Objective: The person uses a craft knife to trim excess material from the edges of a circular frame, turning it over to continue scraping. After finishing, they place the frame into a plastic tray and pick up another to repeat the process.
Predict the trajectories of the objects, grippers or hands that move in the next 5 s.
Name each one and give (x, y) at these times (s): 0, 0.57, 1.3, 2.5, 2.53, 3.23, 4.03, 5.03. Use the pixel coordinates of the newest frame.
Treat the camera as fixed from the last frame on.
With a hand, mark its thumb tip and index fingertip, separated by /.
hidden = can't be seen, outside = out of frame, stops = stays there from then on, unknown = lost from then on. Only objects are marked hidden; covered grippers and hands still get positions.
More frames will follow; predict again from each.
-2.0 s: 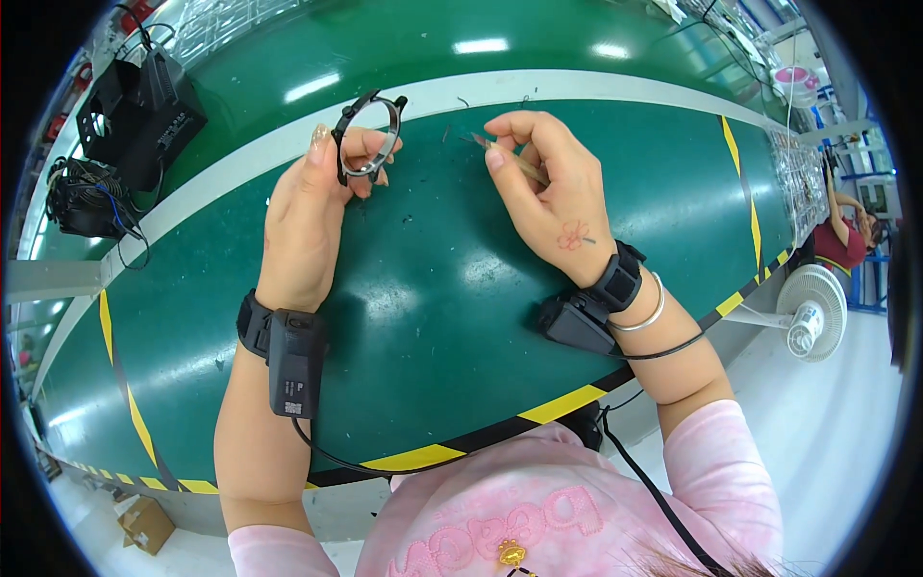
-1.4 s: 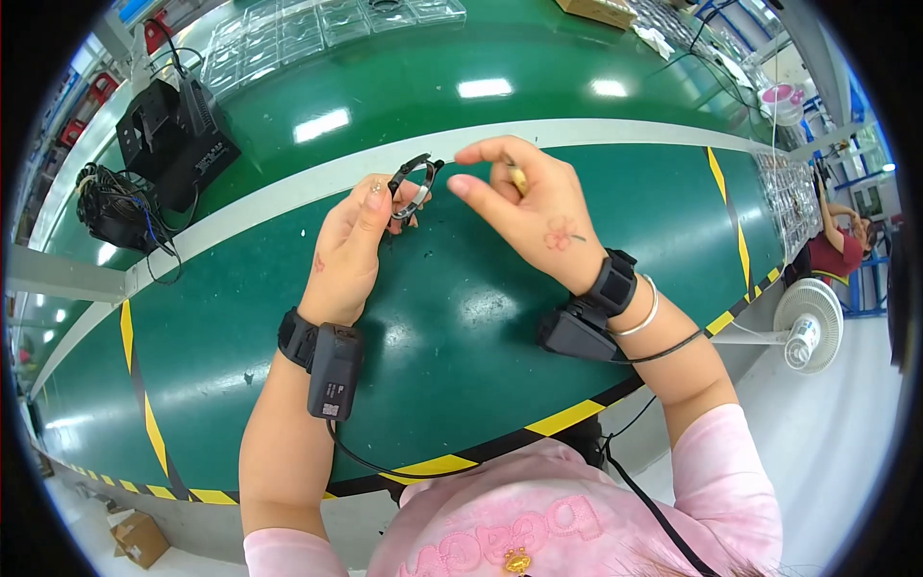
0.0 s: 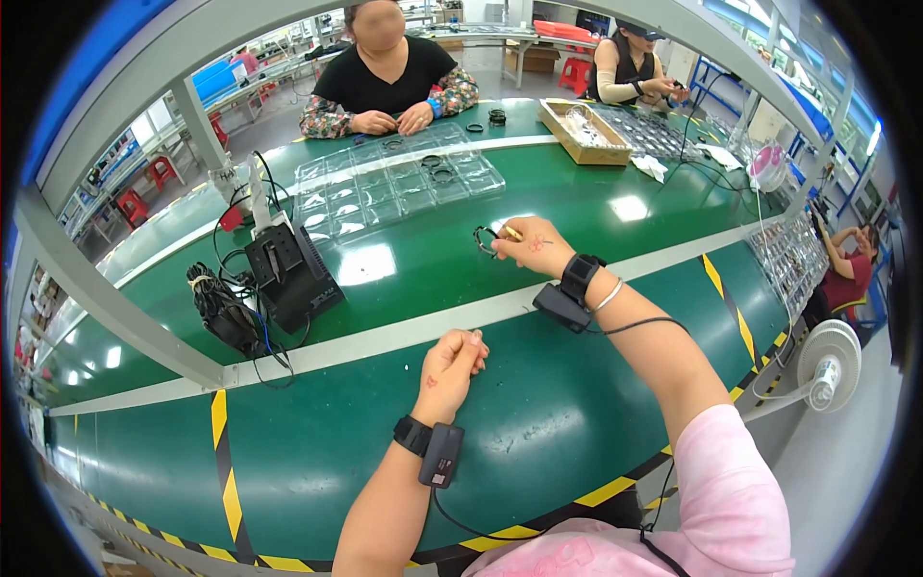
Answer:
craft knife with brass-colored handle: (513, 234) (501, 179) hidden (559, 349) (559, 347) (527, 412) (543, 368) (547, 354)
black circular watch frame: (487, 241) (489, 172) hidden (481, 190) stops
black circular watch frame: (443, 176) (443, 176) (444, 184) (483, 346) (479, 348) (442, 334) (447, 338) (488, 358)
left hand: (473, 332)/(482, 352) (485, 348)/(488, 359) (487, 354)/(492, 368) (454, 331)/(472, 335) (449, 330)/(467, 333) (402, 314)/(427, 311) (403, 314)/(441, 305) (495, 371)/(473, 322)
right hand: (490, 244)/(498, 246) (491, 185)/(499, 183) (448, 189)/(446, 187) (531, 356)/(527, 348) (532, 354)/(529, 346) (509, 417)/(493, 398) (523, 368)/(521, 355) (537, 358)/(535, 341)

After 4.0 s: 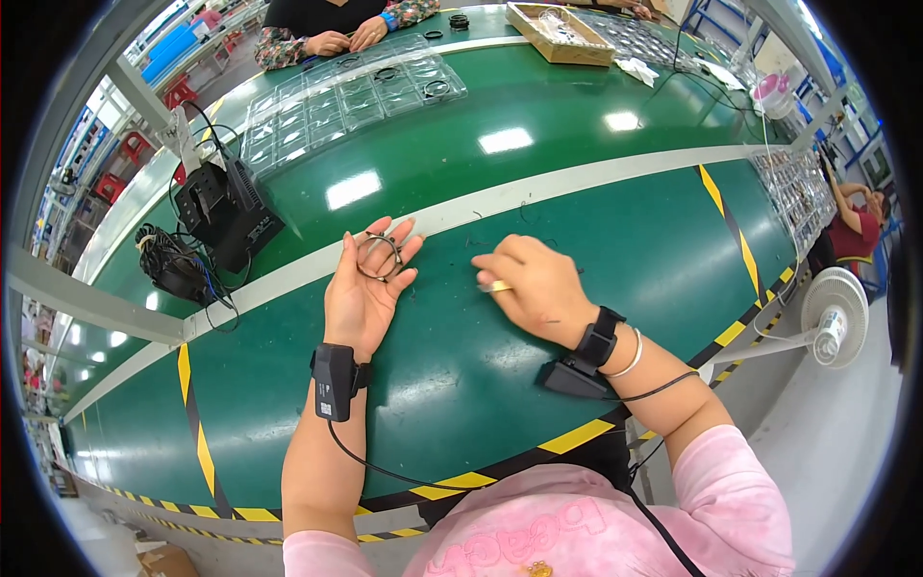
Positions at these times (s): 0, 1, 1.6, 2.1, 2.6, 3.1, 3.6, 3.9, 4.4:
craft knife with brass-colored handle: (503, 286) (505, 269) (519, 263) (514, 261) (503, 269) (482, 306) (476, 325) stops
black circular watch frame: (378, 257) (418, 279) (360, 259) (365, 257) (452, 301) (455, 310) (464, 312) stops
left hand: (339, 233)/(383, 219) (443, 291)/(419, 234) (323, 241)/(386, 259) (329, 238)/(388, 265) (474, 325)/(449, 272) (463, 342)/(458, 280) (470, 344)/(469, 292) stops
right hand: (480, 285)/(476, 271) (494, 273)/(488, 254) (505, 265)/(502, 248) (502, 262)/(499, 249) (494, 272)/(488, 259) (478, 307)/(466, 298) (475, 325)/(463, 320) stops

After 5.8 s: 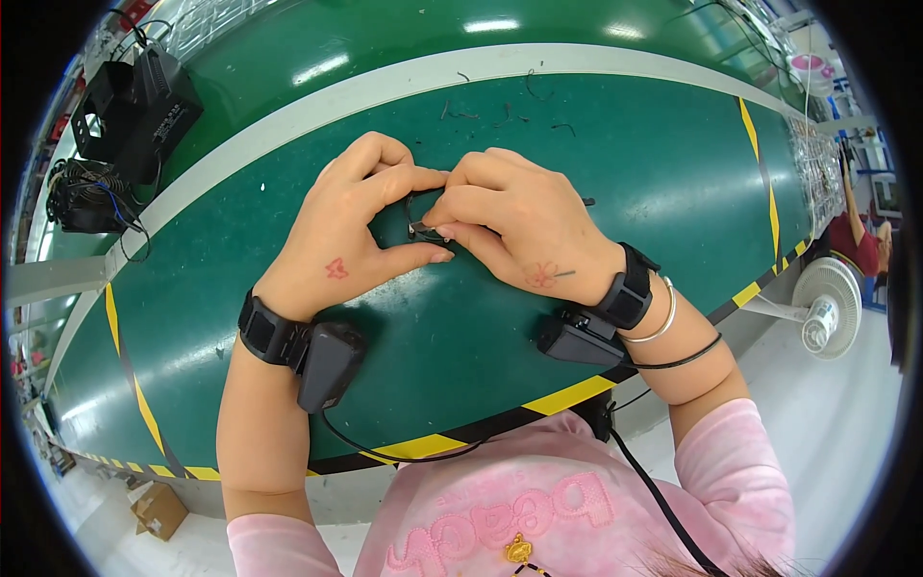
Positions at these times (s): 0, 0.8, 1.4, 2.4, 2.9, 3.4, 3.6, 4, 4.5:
craft knife with brass-colored handle: (444, 228) (443, 226) (438, 228) (439, 230) (435, 223) (442, 219) (443, 219) (448, 217) (482, 205)
black circular watch frame: (433, 213) (433, 208) (427, 211) (427, 210) (425, 208) (429, 208) (429, 209) (429, 208) (434, 189)
left hand: (435, 254)/(440, 183) (436, 251)/(432, 166) (439, 248)/(422, 178) (441, 251)/(427, 179) (447, 246)/(414, 187) (445, 246)/(417, 185) (445, 248)/(419, 183) (443, 246)/(417, 181) (439, 224)/(428, 161)
right hand: (445, 227)/(434, 224) (445, 228)/(432, 222) (439, 228)/(426, 221) (443, 230)/(433, 226) (437, 225)/(430, 220) (448, 223)/(434, 213) (447, 221)/(435, 213) (447, 217)/(433, 210) (436, 221)/(440, 194)

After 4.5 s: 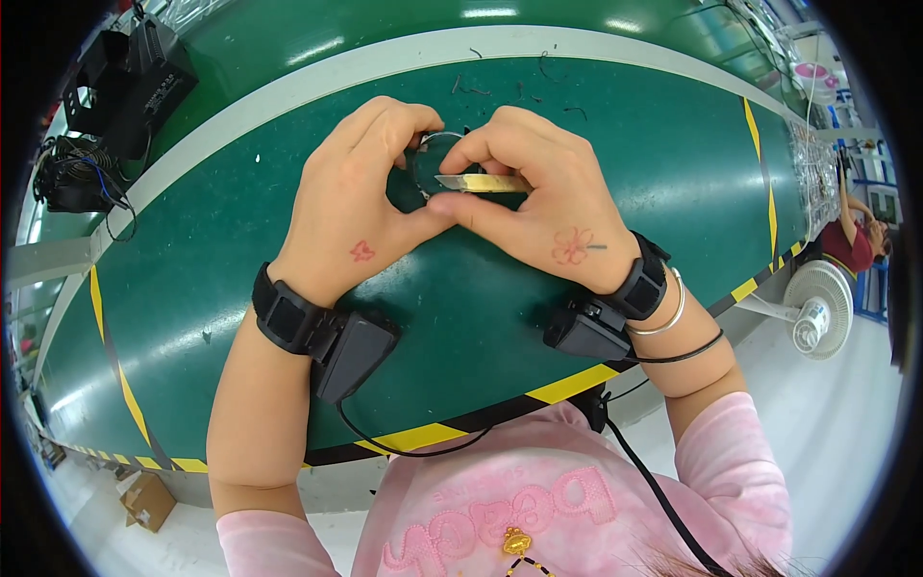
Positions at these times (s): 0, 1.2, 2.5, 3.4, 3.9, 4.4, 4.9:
craft knife with brass-colored handle: (493, 183) (484, 185) (484, 172) (464, 197) (455, 202) (456, 195) (463, 208)
black circular watch frame: (441, 166) (440, 163) (446, 185) stops
left hand: (445, 202)/(439, 135) (459, 191)/(452, 118) (448, 224)/(444, 127) (447, 220)/(435, 146) (446, 218)/(432, 146) (441, 225)/(438, 144) (438, 230)/(436, 156)
right hand: (443, 198)/(449, 170) (456, 183)/(456, 176) (473, 184)/(471, 162) (461, 200)/(451, 193) (453, 203)/(447, 197) (452, 198)/(445, 193) (457, 208)/(452, 202)

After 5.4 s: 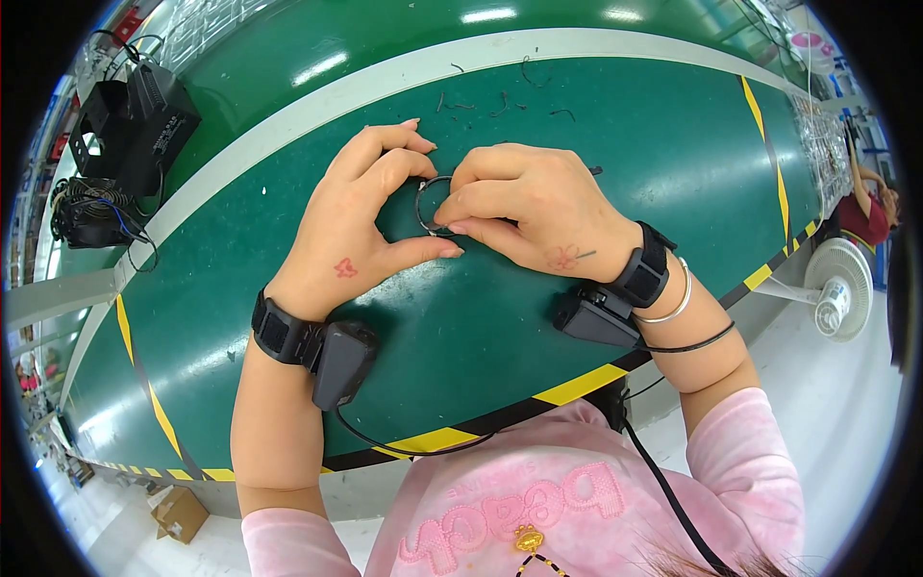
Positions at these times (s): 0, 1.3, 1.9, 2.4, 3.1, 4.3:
craft knife with brass-colored handle: (467, 222) (454, 210) (463, 190) (496, 168) (473, 205) (522, 139)
black circular watch frame: (446, 206) (438, 201) (440, 193) (438, 190) (441, 184) (447, 207)
left hand: (447, 247)/(430, 177) (447, 236)/(422, 176) (446, 226)/(416, 169) (448, 225)/(414, 166) (453, 215)/(422, 164) (461, 259)/(448, 153)
right hand: (458, 225)/(452, 220) (443, 210)/(438, 209) (446, 190)/(439, 184) (450, 173)/(452, 159) (436, 189)/(446, 179) (486, 132)/(501, 124)

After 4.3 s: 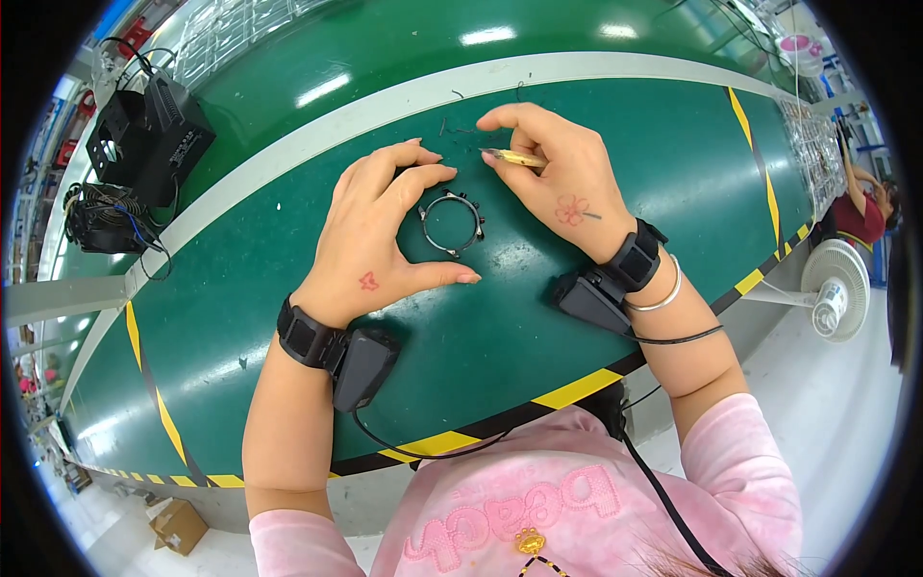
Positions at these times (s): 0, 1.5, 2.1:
craft knife with brass-colored handle: (519, 159) (513, 113) (488, 94)
black circular watch frame: (450, 224) (428, 211) (393, 184)
left hand: (463, 273)/(450, 173) (439, 247)/(428, 180) (412, 207)/(386, 156)
right hand: (485, 153)/(500, 145) (503, 124)/(495, 105) (481, 95)/(476, 100)

